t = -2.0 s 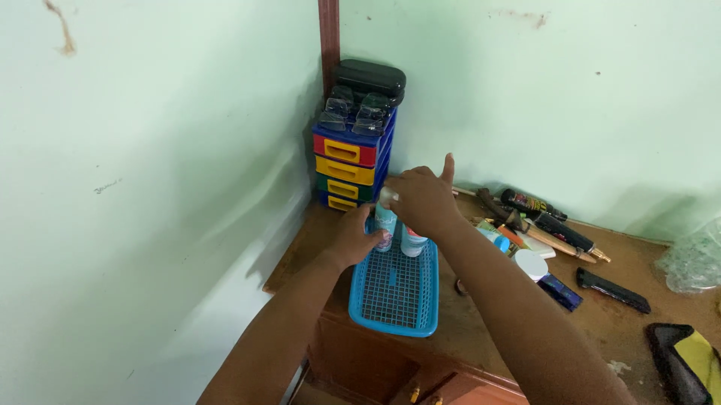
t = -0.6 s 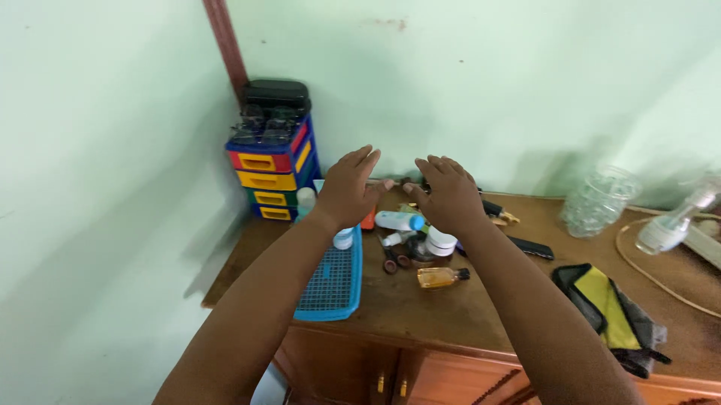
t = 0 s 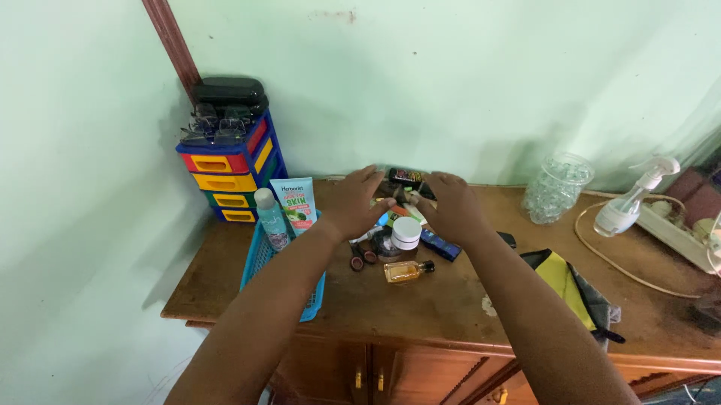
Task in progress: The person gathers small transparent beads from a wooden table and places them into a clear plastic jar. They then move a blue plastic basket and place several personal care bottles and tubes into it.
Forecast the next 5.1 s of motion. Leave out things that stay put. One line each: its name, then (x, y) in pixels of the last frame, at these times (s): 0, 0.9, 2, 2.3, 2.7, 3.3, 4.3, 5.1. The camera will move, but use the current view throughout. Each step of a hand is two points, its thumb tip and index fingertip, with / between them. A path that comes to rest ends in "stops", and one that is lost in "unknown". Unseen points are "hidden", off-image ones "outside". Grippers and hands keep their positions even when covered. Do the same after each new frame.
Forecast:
white baby powder bottle with blue cap: (381, 219) (381, 219) (358, 212) (355, 211) (359, 213) (375, 203) (351, 213) (297, 204)
left hand: (394, 197)/(382, 173) (397, 247)/(394, 214) (367, 225)/(375, 200) (365, 225)/(378, 200) (368, 223)/(377, 205) (377, 197)/(375, 178) (329, 185)/(335, 177) (294, 191)/(293, 165)
right hand: (415, 196)/(423, 174) (402, 240)/(406, 212) (399, 238)/(409, 206) (393, 241)/(406, 206) (396, 232)/(410, 211) (378, 227)/(398, 197) (347, 237)/(360, 207) (293, 212)/(297, 196)

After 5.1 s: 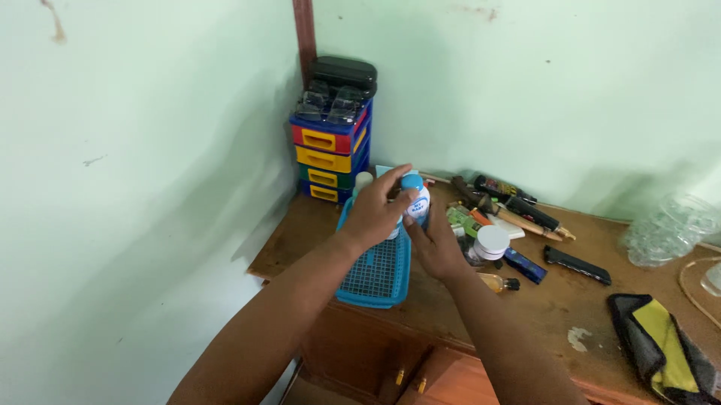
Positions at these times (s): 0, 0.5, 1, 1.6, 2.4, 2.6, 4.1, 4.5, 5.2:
white baby powder bottle with blue cap: (415, 201) (355, 222) (349, 225) (353, 228) (359, 232) (359, 232) (359, 232) (359, 232) (352, 243)
left hand: (413, 189)/(409, 164) (360, 218)/(351, 195) (345, 232)/(347, 213) (345, 223)/(337, 204) (442, 226)/(442, 210) (458, 227)/(458, 210) (442, 216)/(445, 203) (356, 216)/(337, 196) (352, 240)/(349, 227)
right hand: (406, 209)/(408, 195) (350, 235)/(360, 216) (353, 231)/(354, 226) (363, 236)/(368, 232) (452, 236)/(455, 215) (474, 238)/(478, 220) (439, 226)/(440, 212) (375, 236)/(377, 219) (352, 247)/(359, 236)

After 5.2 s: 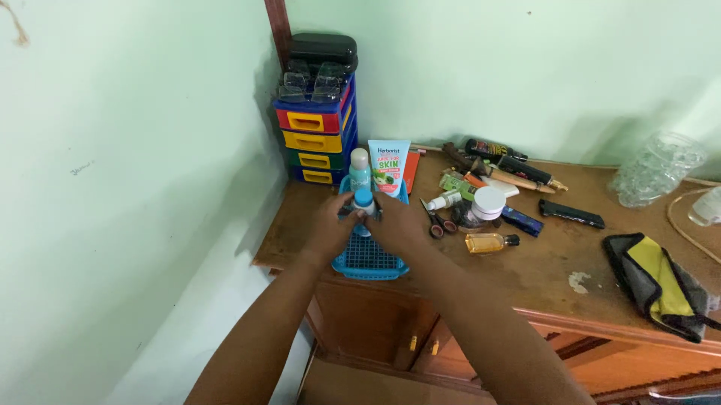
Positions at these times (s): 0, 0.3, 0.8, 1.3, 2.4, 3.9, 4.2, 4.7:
white baby powder bottle with blue cap: (363, 211) (363, 219) (432, 192) (572, 216) stops
black spray bottle with gold nozzle: (527, 171) (527, 171) (527, 171) (527, 171) (528, 167) (566, 133) (563, 138) (471, 158)
left hand: (362, 208)/(356, 196) (367, 218)/(358, 198) (424, 194)/(414, 174) (559, 226)/(549, 199) (540, 177)/(537, 171) (562, 147)/(549, 135) (569, 152)/(554, 134) (475, 180)/(462, 154)
right hand: (364, 215)/(368, 204) (366, 222)/(373, 216) (431, 201)/(436, 179) (578, 220)/(583, 201) (565, 200)/(560, 187) (598, 131)/(601, 113) (577, 147)/(575, 125) (479, 171)/(480, 148)

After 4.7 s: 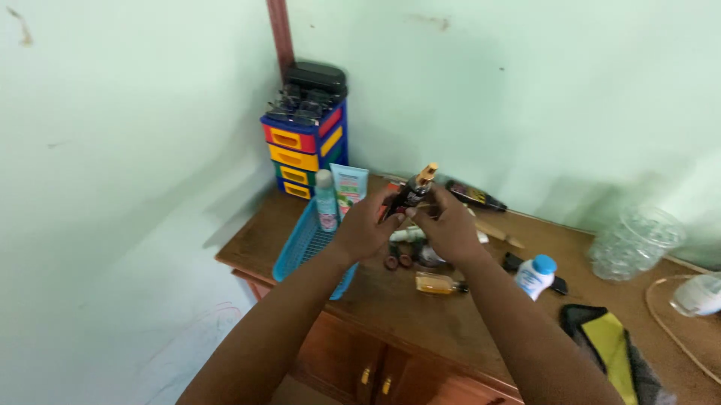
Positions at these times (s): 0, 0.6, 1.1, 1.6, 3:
black spray bottle with gold nozzle: (410, 195) (317, 201) (313, 211) (315, 205) (318, 214)
left hand: (407, 217)/(403, 190) (315, 217)/(315, 203) (313, 222)/(308, 215) (314, 218)/(308, 214) (439, 211)/(439, 196)
right hand: (409, 208)/(421, 187) (320, 213)/(329, 198) (316, 218)/(322, 207) (315, 221)/(323, 206) (480, 212)/(483, 198)

